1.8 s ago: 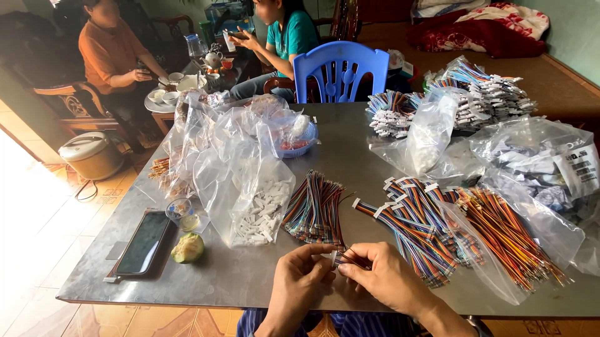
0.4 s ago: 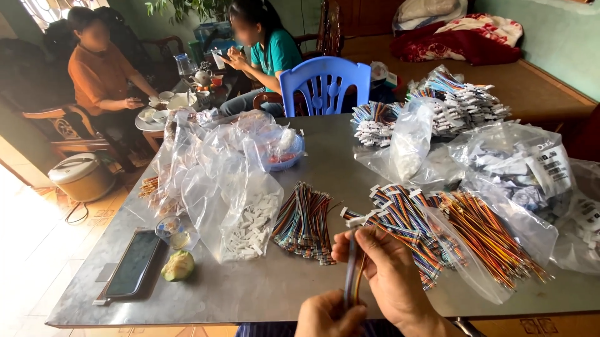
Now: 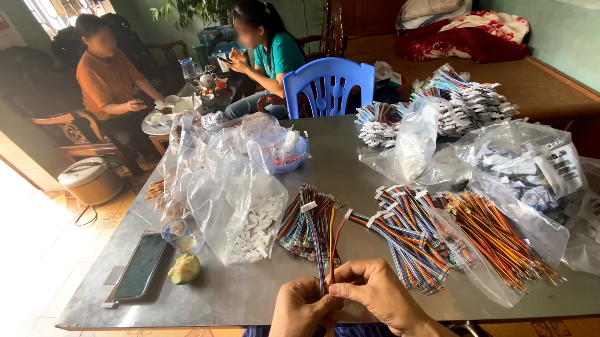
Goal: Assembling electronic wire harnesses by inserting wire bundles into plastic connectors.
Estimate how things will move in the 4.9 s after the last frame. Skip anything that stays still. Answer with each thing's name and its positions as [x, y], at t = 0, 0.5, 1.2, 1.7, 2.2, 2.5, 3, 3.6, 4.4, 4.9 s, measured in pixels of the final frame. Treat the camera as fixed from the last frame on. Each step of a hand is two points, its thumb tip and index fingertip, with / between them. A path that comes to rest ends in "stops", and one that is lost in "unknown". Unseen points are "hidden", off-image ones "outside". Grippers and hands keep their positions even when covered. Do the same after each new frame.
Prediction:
rainbow ribbon cable with white connector: [324, 260] [328, 255] [358, 280] [355, 314] [372, 304] [371, 312] [365, 312] stops
left hand: [342, 294]/[335, 305] [346, 298]/[337, 306] [362, 318]/[355, 304] [325, 279]/[319, 288] [324, 281]/[326, 270] [321, 277]/[324, 270] [322, 272]/[326, 266] stops
right hand: [329, 287]/[327, 287] [330, 280]/[330, 283] [356, 250]/[355, 249] [326, 289]/[334, 297] [342, 266]/[342, 272] [340, 269]/[340, 277] [336, 275]/[334, 282] stops

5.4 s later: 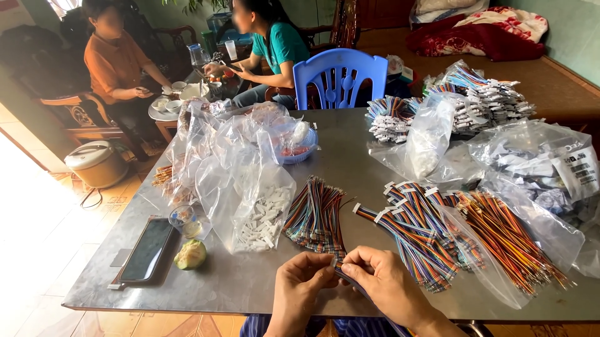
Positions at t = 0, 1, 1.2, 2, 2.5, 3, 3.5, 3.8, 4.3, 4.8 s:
rainbow ribbon cable with white connector: [364, 291] [348, 278] [345, 279] [421, 235] stops
rainbow ribbon cable: hidden hidden hidden [318, 211] [323, 219] [329, 243] [337, 244] [346, 243] [353, 251] [371, 283]
left hand: [332, 267]/[333, 261] [330, 264]/[333, 261] [332, 263]/[334, 260] [316, 258]/[321, 255] [318, 260]/[323, 257] [337, 278]/[332, 284] [336, 278]/[330, 287] [337, 283]/[335, 287] [346, 296]/[341, 297] unknown
right hand: [343, 268]/[342, 279] [340, 266]/[341, 276] [339, 268]/[342, 277] [311, 225]/[327, 221] [331, 224]/[334, 222] [345, 251]/[335, 263] [340, 273]/[341, 279] [331, 280]/[330, 275] [340, 270]/[341, 266] [354, 258]/[362, 263]

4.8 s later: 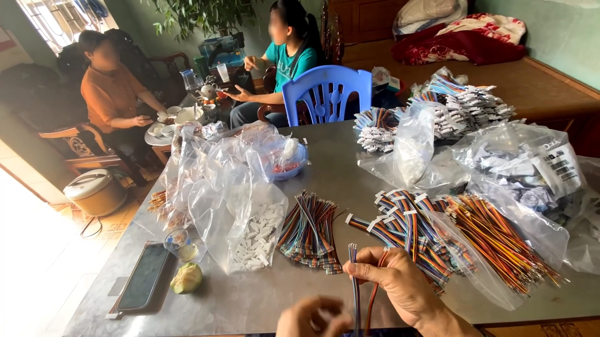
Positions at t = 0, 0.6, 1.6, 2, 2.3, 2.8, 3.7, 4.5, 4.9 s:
rainbow ribbon cable: [363, 295] [357, 289] [373, 300] [353, 283] [351, 278] stops
right hand: [345, 271]/[353, 275] [329, 299]/[333, 303] [340, 281]/[349, 291] [339, 281]/[341, 292] [343, 278]/[347, 288] [339, 284]/[339, 291] [340, 284]/[347, 295] [336, 282]/[341, 293] [335, 282]/[337, 294]

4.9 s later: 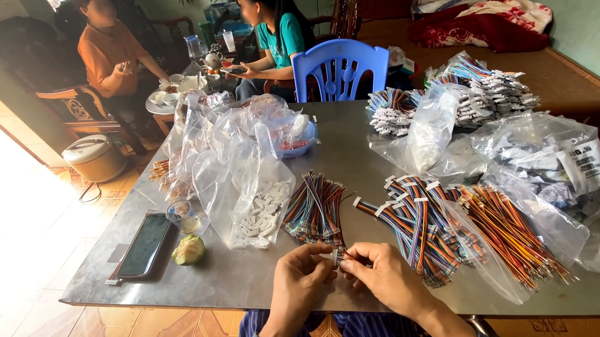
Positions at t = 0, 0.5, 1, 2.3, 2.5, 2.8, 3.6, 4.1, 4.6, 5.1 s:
rainbow ribbon cable: [354, 260] [354, 260] [350, 258] [369, 272] [371, 277] [360, 300] [367, 298] [378, 301] stops
small white plastic connector: [336, 256] [335, 250] [333, 247] [365, 224] [358, 233] [335, 264] [329, 280] [333, 260] [334, 259] [338, 261]
right hand: [341, 264]/[343, 275] [342, 260]/[345, 273] [339, 257]/[341, 270] [367, 239]/[364, 232] [362, 246]/[357, 243] [337, 271]/[345, 280] [343, 263]/[343, 270] [349, 257]/[346, 263] [346, 261]/[344, 269] [349, 261]/[348, 270]

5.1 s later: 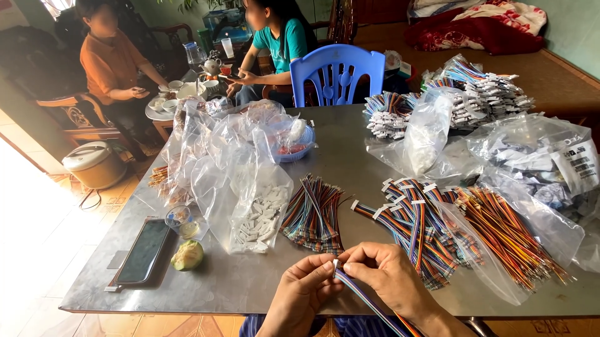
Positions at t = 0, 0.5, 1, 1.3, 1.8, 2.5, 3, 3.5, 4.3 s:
rainbow ribbon cable: [375, 305] [365, 292] [362, 284] [351, 271] [350, 278] [344, 270] [412, 237] hidden hidden
rainbow ribbon cable: hidden hidden hidden hidden hidden hidden hidden [318, 212] [336, 228]
small white plastic connector: [336, 266] [336, 263] [333, 261] [332, 260] [331, 259] [333, 259] [379, 199] hidden hidden
left hand: [332, 265]/[335, 260] [334, 269]/[332, 256] [333, 266]/[331, 255] [332, 267]/[330, 255] [328, 261]/[331, 256] [329, 256]/[330, 268] [310, 244]/[315, 247] [324, 257]/[321, 249] [330, 266]/[334, 275]
right hand: [346, 265]/[345, 275] [345, 261]/[339, 267] [341, 261]/[341, 272] [340, 267]/[342, 273] [339, 263]/[339, 275] [336, 264]/[336, 272] [382, 212]/[389, 211] [323, 227]/[327, 217] [332, 264]/[336, 271]

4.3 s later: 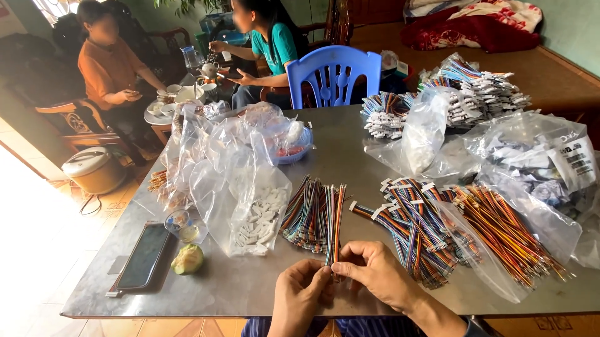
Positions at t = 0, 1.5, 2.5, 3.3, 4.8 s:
rainbow ribbon cable: [335, 229] [370, 268] [370, 293] [378, 287] [368, 287]
left hand: [330, 267]/[333, 276] [355, 305]/[356, 302] [321, 261]/[319, 263] [275, 239]/[277, 230] [315, 255]/[315, 247]
right hand: [331, 265]/[335, 272] [361, 235]/[360, 233] [334, 271]/[339, 277] [340, 264]/[345, 270] [336, 261]/[331, 262]

